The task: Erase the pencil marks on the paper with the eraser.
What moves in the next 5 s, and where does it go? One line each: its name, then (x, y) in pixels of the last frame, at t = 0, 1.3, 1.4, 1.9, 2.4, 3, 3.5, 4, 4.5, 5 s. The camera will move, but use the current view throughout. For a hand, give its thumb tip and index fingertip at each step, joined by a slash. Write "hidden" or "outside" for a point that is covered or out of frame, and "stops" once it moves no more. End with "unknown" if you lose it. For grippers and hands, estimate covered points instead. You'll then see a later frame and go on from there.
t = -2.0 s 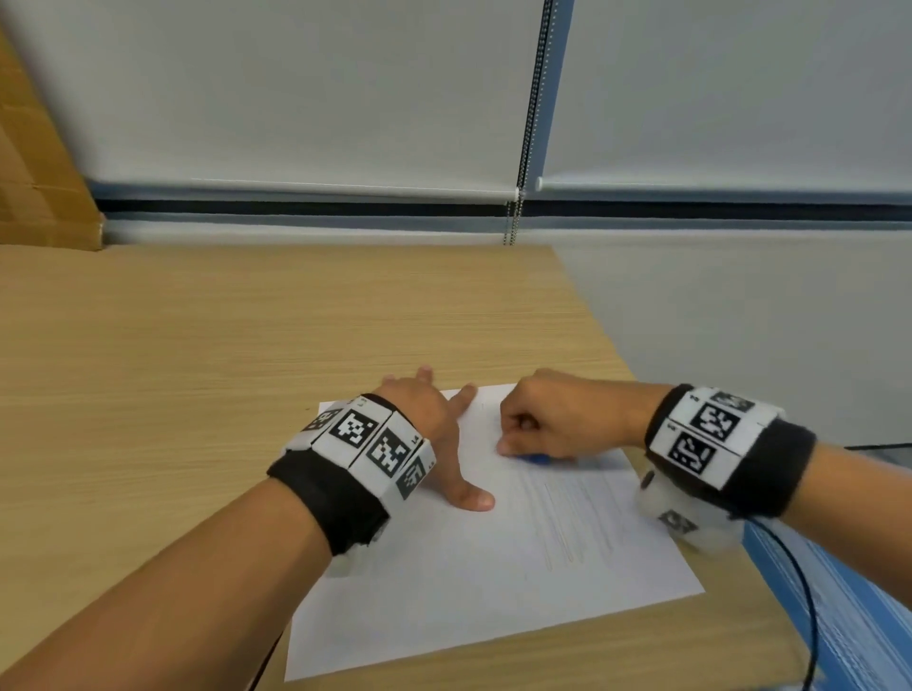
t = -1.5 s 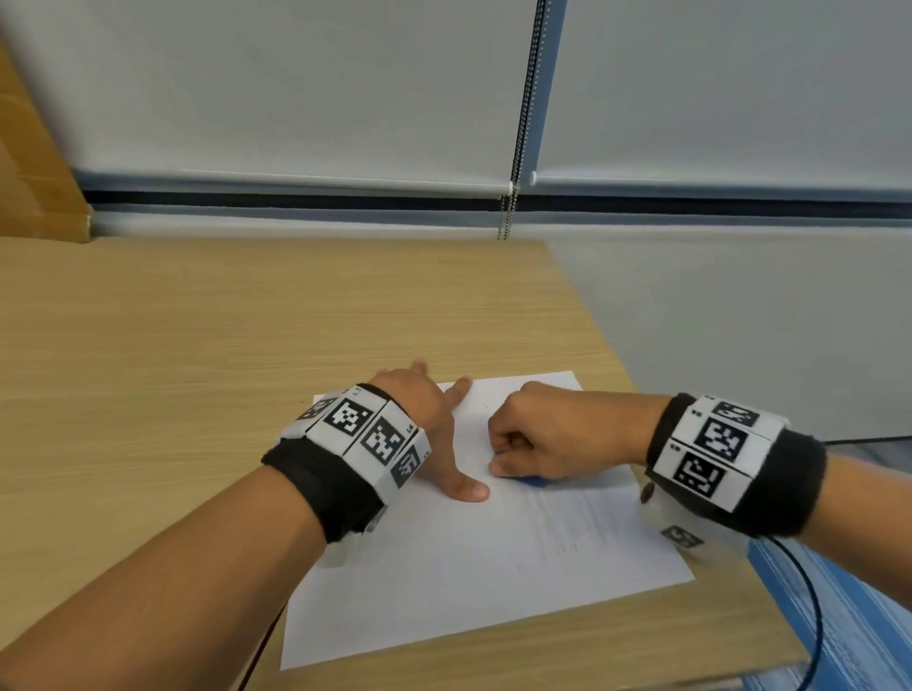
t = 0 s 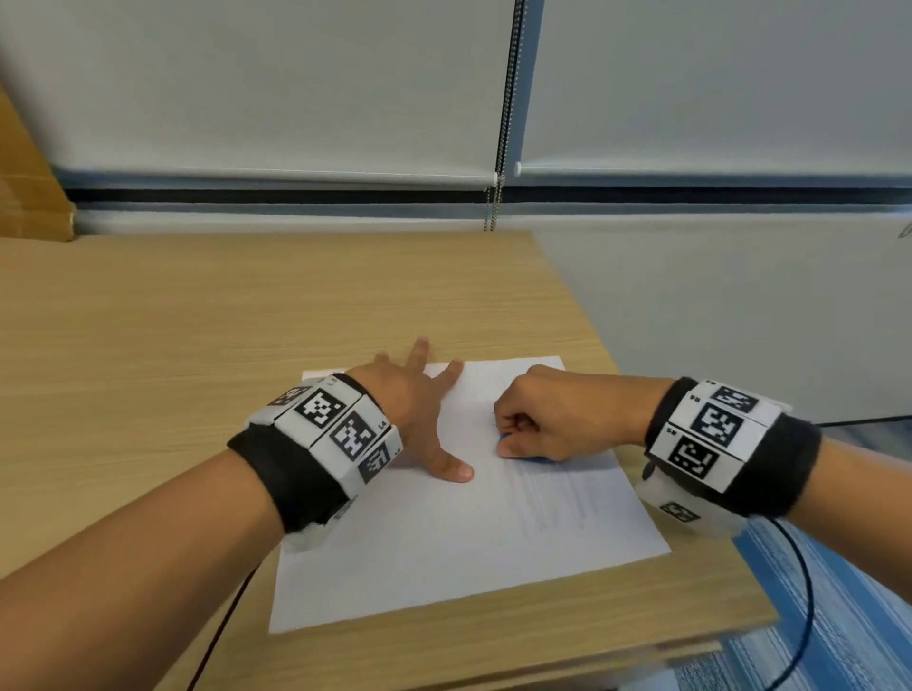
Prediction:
small blue eraser: (516, 450) (509, 465) (509, 465) (498, 493) (486, 523) (492, 426) (497, 460) (593, 502) stops
left hand: (471, 479)/(463, 358) (475, 543)/(490, 398) (475, 543)/(489, 397) (471, 558)/(484, 395) (472, 559)/(476, 394) (467, 571)/(479, 393) (466, 570)/(458, 385) (479, 583)/(485, 420) (456, 492)/(428, 396) (452, 429)/(409, 365)
right hand: (491, 440)/(530, 439) (492, 448)/(522, 445) (499, 469)/(527, 465) (501, 484)/(528, 477) (476, 523)/(504, 513) (483, 433)/(510, 428) (492, 460)/(508, 453) (566, 513)/(584, 510) (575, 524)/(597, 514) (573, 522)/(602, 514)

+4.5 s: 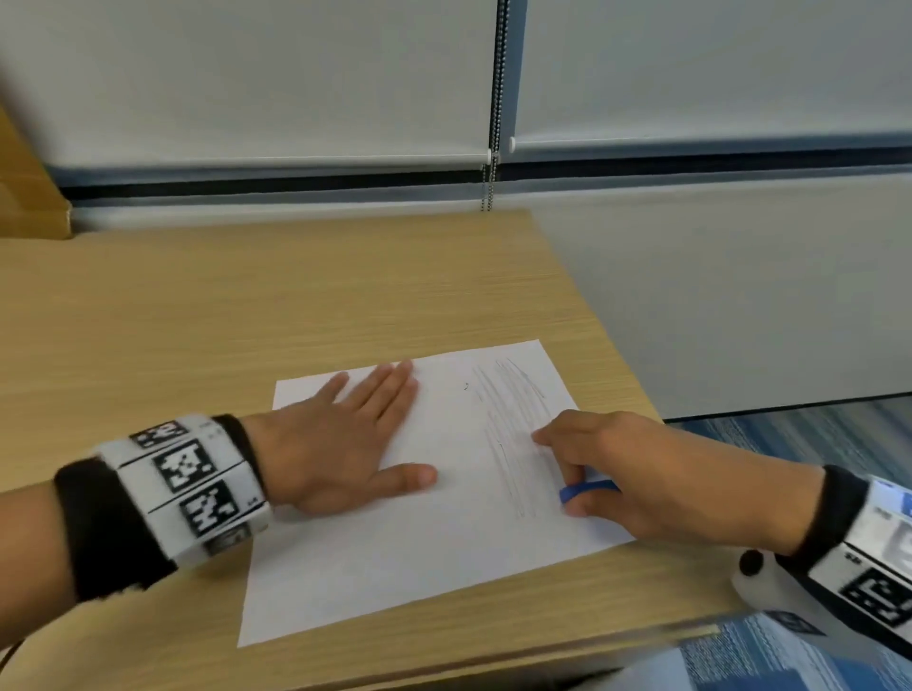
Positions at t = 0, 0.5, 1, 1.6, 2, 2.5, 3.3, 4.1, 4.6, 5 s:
small blue eraser: (586, 490) (585, 491) (572, 488) (555, 495) (523, 376) (494, 370) (485, 365) (485, 401) (495, 357) (488, 360)
left hand: (438, 479)/(416, 383) (437, 415)/(398, 352) (404, 527)/(389, 411) (471, 426)/(448, 344) (497, 433)/(466, 346) (489, 448)/(466, 345) (492, 459)/(466, 345) stops
right hand: (563, 509)/(586, 498) (561, 506)/(589, 499) (557, 507)/(588, 495) (535, 505)/(554, 491) (520, 374)/(521, 374) (484, 374)/(486, 370) (477, 371)/(482, 362) (482, 398)/(482, 392) (487, 356)/(496, 349) (483, 361)/(493, 353)

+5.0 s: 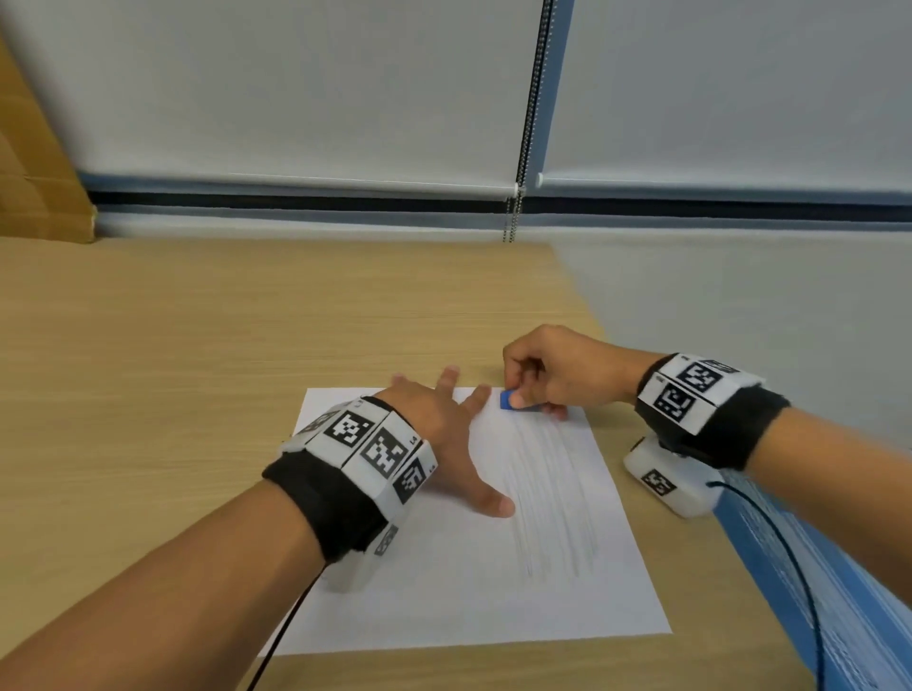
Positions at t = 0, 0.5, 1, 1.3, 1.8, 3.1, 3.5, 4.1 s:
small blue eraser: (512, 400) (526, 444) (522, 433) (525, 434) (526, 416) (526, 558) (521, 544) (513, 457)
left hand: (512, 509)/(487, 382) (513, 510)/(488, 382) (516, 512)/(486, 383) (489, 557)/(490, 413) (484, 564)/(497, 412) (480, 571)/(493, 411) (479, 574)/(492, 410) (479, 579)/(493, 411)
right hand: (507, 401)/(517, 394) (521, 441)/(528, 431) (517, 432)/(524, 425) (516, 431)/(527, 425) (520, 422)/(529, 417) (518, 565)/(522, 554) (515, 553)/(519, 542) (514, 469)/(522, 460)

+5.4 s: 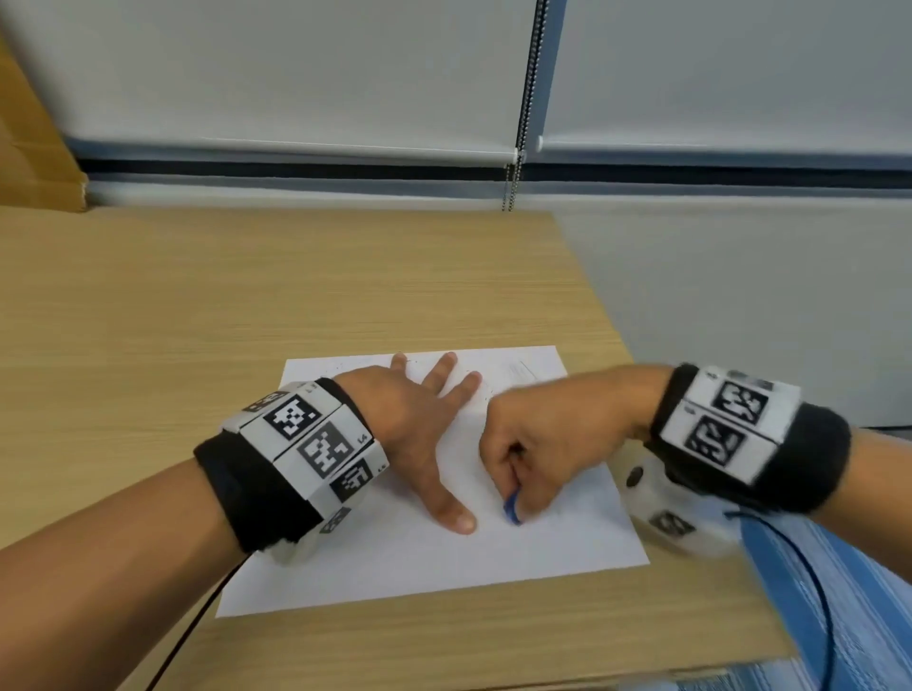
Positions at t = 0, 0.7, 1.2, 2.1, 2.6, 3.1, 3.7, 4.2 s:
small blue eraser: (513, 507) (499, 427) (506, 436) (526, 478) (540, 484) (494, 387) (517, 409) (544, 481)
right hand: (510, 507)/(514, 493) (497, 440)/(504, 431) (508, 448)/(510, 439) (525, 477)/(522, 466) (539, 486)/(537, 482) (493, 391)/(500, 386) (518, 422)/(523, 412) (544, 482)/(542, 473)

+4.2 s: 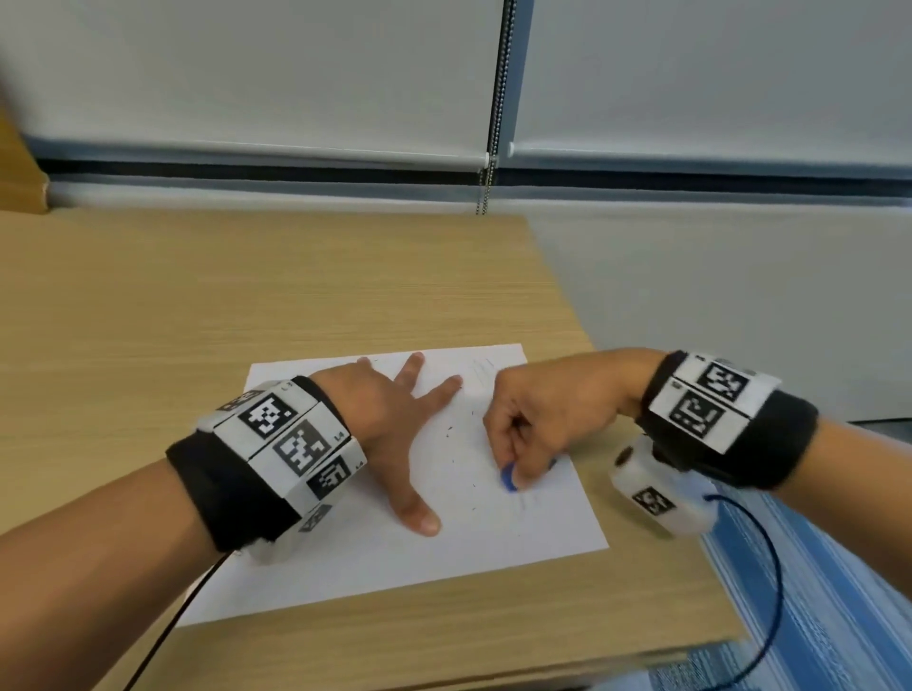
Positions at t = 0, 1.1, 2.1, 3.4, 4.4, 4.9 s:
small blue eraser: (510, 477) (512, 494) (606, 580) (617, 634) (625, 659) (632, 665)
left hand: (427, 536)/(459, 375) (427, 533)/(461, 374) (426, 535)/(444, 370) (478, 571)/(501, 460) (530, 497)/(534, 415) (523, 518)/(543, 434)
right hand: (510, 478)/(509, 470) (508, 503)/(509, 493) (570, 587)/(555, 555) (585, 653)/(568, 577) (582, 659)/(564, 536) (616, 684)/(568, 531)

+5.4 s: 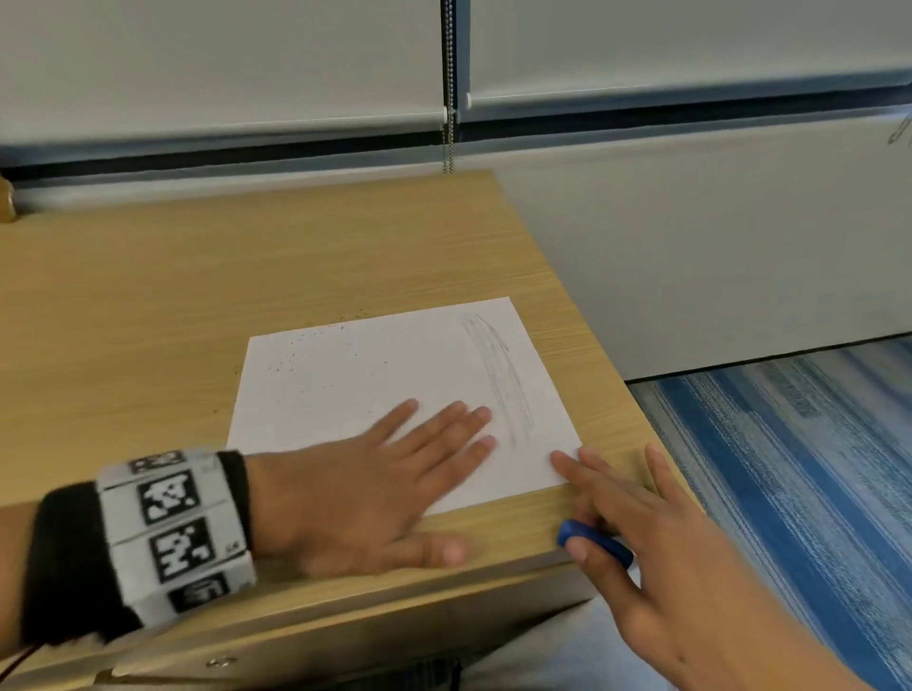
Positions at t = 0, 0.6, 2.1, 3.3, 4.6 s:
small blue eraser: (594, 540) (594, 542) (481, 319) (496, 305) (490, 332)
left hand: (468, 553)/(491, 436) (417, 445)/(413, 369) (460, 405)/(455, 294) (460, 409)/(450, 298) (457, 412)/(469, 298)
right hand: (565, 546)/(541, 465) (569, 553)/(535, 475) (477, 327)/(461, 325) (479, 298)/(485, 292) (466, 320)/(476, 318)

